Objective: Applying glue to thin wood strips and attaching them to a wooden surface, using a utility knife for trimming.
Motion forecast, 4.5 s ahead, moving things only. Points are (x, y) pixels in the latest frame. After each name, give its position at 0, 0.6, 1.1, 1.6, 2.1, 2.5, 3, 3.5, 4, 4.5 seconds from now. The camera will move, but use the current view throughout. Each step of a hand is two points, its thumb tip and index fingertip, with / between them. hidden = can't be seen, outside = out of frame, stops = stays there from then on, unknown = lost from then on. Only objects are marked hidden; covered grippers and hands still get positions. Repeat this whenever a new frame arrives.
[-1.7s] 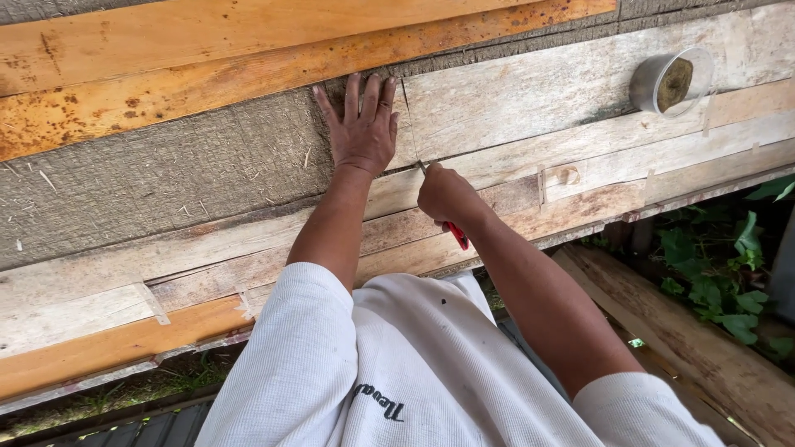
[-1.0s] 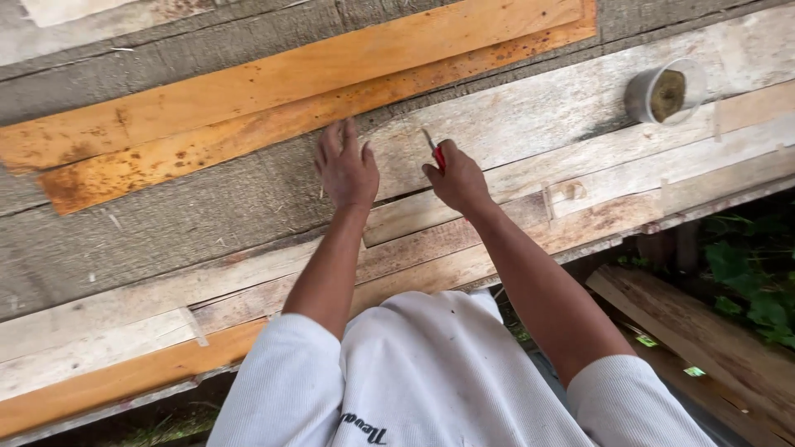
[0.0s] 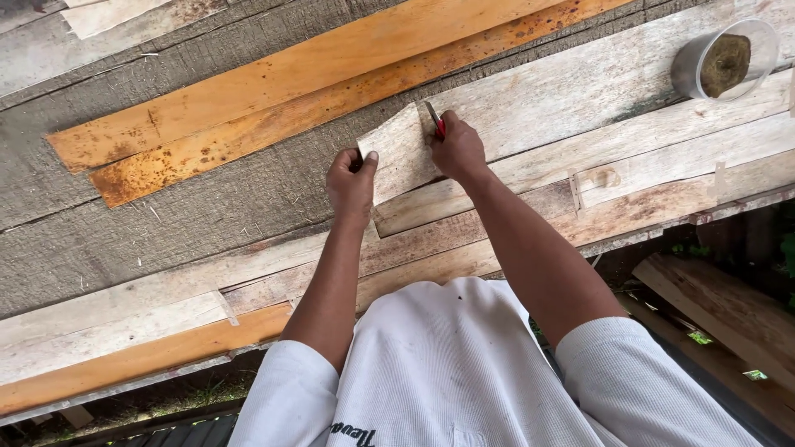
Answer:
red utility knife: (441, 128) (446, 132) (448, 134) (444, 134) (376, 29) outside (425, 99) (456, 197) (471, 237) (473, 240)
square pale veneer piece: (397, 154) (424, 155) (391, 162) (350, 143) (299, 43) outside hidden hidden hidden hidden
left hand: (375, 153)/(370, 154) (418, 167)/(412, 159) (372, 176)/(369, 182) (330, 156)/(330, 158) (283, 66)/(272, 53) outside (370, 129)/(379, 114) (405, 114)/(406, 118) (420, 142)/(412, 126) (417, 143)/(412, 105)
right hand: (426, 140)/(439, 133) (434, 147)/(442, 137) (438, 147)/(445, 138) (429, 134)/(439, 137) (354, 35)/(353, 25) outside (412, 95)/(422, 105) (429, 144)/(437, 148) (446, 188)/(451, 192) (445, 190)/(452, 193)

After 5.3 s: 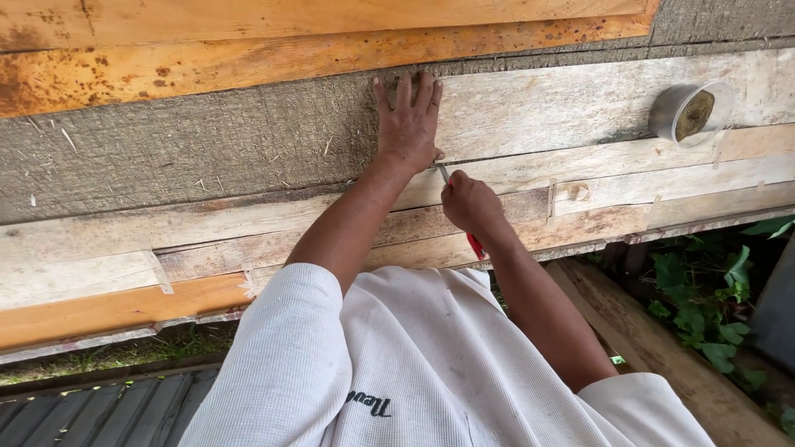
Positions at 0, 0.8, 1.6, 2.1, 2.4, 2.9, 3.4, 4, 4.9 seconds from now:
red utility knife: (473, 241) (479, 162) (473, 162) (489, 180) (496, 177) (506, 196) stops
clear plastic cup with brown roll: (691, 113) (691, 113) (691, 113) (691, 113) (691, 113) (691, 113) (657, 106) (542, 151) (533, 142)
left hand: (442, 158)/(439, 81) (438, 160)/(450, 90) (440, 166)/(451, 87) (439, 182)/(454, 157) (453, 202)/(459, 165) (516, 215)/(502, 183) (526, 204)/(523, 182) (509, 190)/(497, 168) (547, 206)/(542, 191)
right hand: (450, 187)/(457, 194) (459, 170)/(481, 136) (456, 173)/(479, 136) (484, 191)/(503, 167) (500, 191)/(508, 179) (687, 162)/(700, 158) (669, 131)/(676, 114) (566, 163)/(566, 140) (576, 188)/(580, 188)

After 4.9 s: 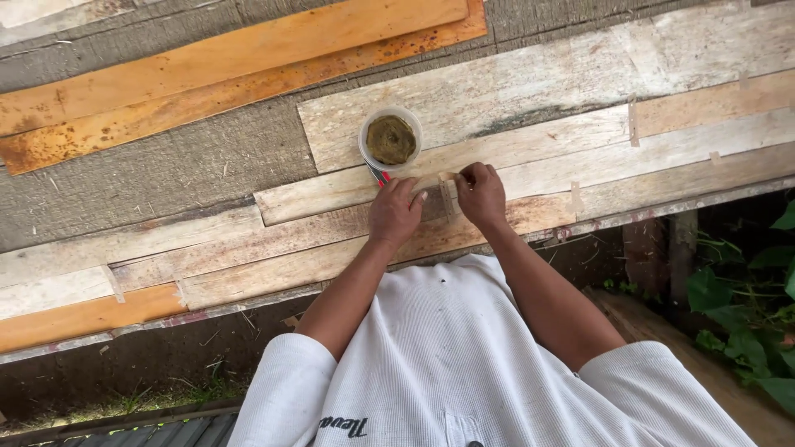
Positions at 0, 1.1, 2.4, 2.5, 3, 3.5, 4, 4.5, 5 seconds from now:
left hand: (423, 195)/(417, 183) (370, 135)/(337, 125) (453, 165)/(475, 134) (456, 164)/(474, 135) (465, 185)/(477, 138) (452, 194)/(473, 141) (452, 188)/(478, 147) (453, 188)/(476, 146) (455, 191)/(473, 158)
right hand: (457, 177)/(465, 178) (382, 128)/(393, 127) (477, 141)/(479, 158) (476, 141)/(479, 157) (482, 144)/(482, 156) (483, 149)/(484, 160) (490, 137)/(500, 139) (484, 128)/(495, 133) (478, 133)/(490, 133)

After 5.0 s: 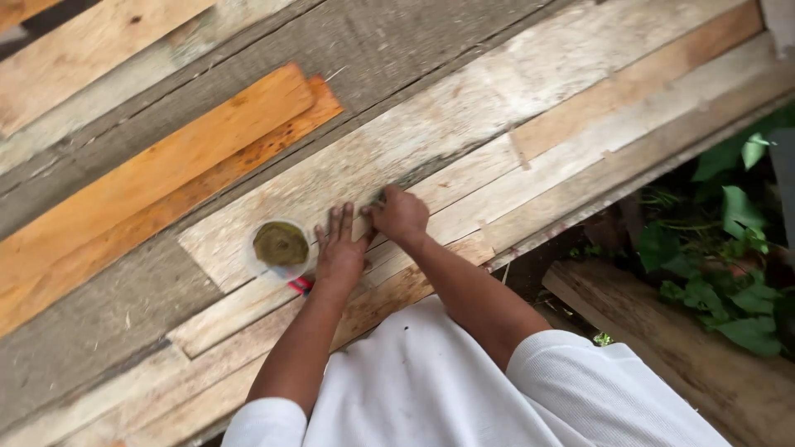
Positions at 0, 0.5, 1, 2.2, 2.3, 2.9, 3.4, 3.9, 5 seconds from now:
small piece of brown tape: hidden hidden hidden (375, 280) (372, 283) (315, 305) (293, 326) (272, 339) (249, 318)
left hand: (367, 265)/(375, 226) (368, 265)/(373, 229) (368, 265)/(374, 226) (374, 279)/(367, 272) (376, 283)/(360, 276) (311, 307)/(308, 300) (295, 326)/(291, 317) (277, 336)/(269, 330) (245, 322)/(238, 313)
right hand: (367, 210)/(382, 201) (364, 209)/(385, 206) (361, 217)/(384, 209) (379, 282)/(376, 270) (377, 285)/(374, 273) (353, 292)/(353, 285) (315, 323)/(316, 313) (298, 331)/(301, 321) (271, 330)/(272, 303)

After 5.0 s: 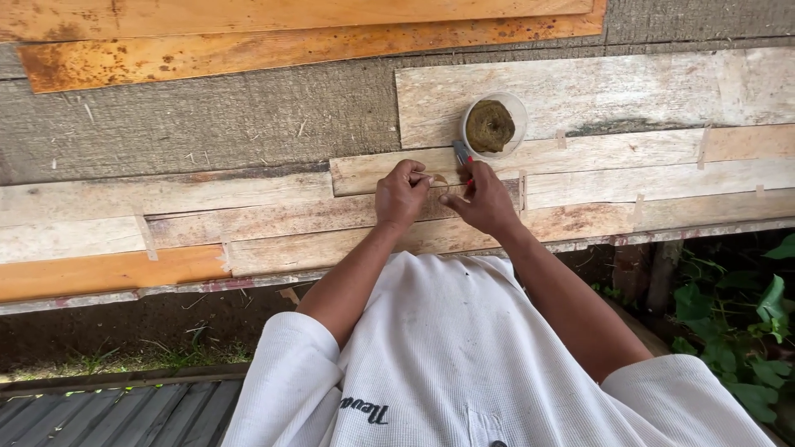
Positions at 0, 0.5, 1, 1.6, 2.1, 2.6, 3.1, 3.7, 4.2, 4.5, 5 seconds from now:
red utility knife: (468, 170) (468, 170) (468, 170) (468, 170) (468, 170) (468, 170) (469, 171) (399, 195) (346, 211) (349, 203) (349, 202)
small piece of brown tape: (435, 179) (451, 167) (483, 150) (542, 124) (531, 145) (566, 165) stops
left hand: (429, 181)/(423, 170) (448, 166)/(442, 156) (431, 158)/(421, 148) (377, 191)/(336, 153) (381, 191)/(338, 156) (375, 193)/(335, 154) (365, 201)/(298, 191) (330, 204)/(304, 179) (322, 194)/(319, 162) (318, 192)/(320, 162) (316, 188)/(320, 158)
right hand: (448, 200)/(462, 174) (452, 186)/(466, 161) (486, 159)/(489, 148) (545, 126)/(549, 130) (537, 143)/(538, 150) (569, 165)/(581, 170) (465, 195)/(480, 170) (402, 215)/(410, 196) (355, 229)/(349, 204) (369, 215)/(351, 195) (361, 217)/(350, 192)

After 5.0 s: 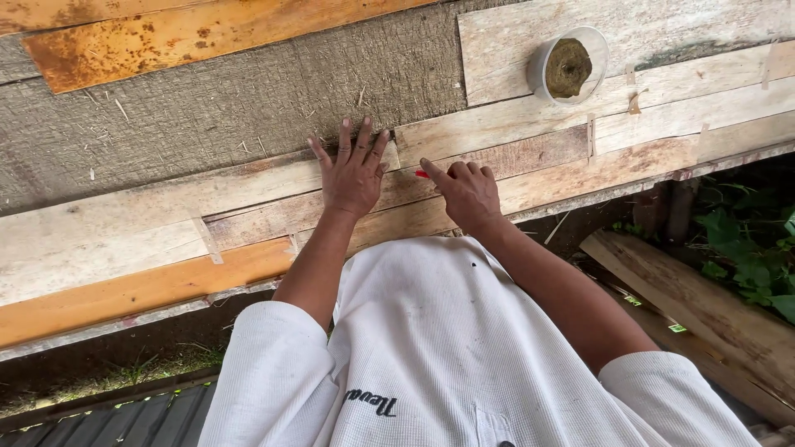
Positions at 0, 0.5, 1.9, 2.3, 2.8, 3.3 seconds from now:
red utility knife: (424, 174) (431, 152) (426, 140) (460, 151) (473, 154) (493, 154)
right hand: (437, 188)/(423, 162) (430, 169)/(428, 127) (421, 151)/(422, 122) (452, 165)/(465, 123) (465, 164)/(467, 132) (495, 165)/(501, 143)

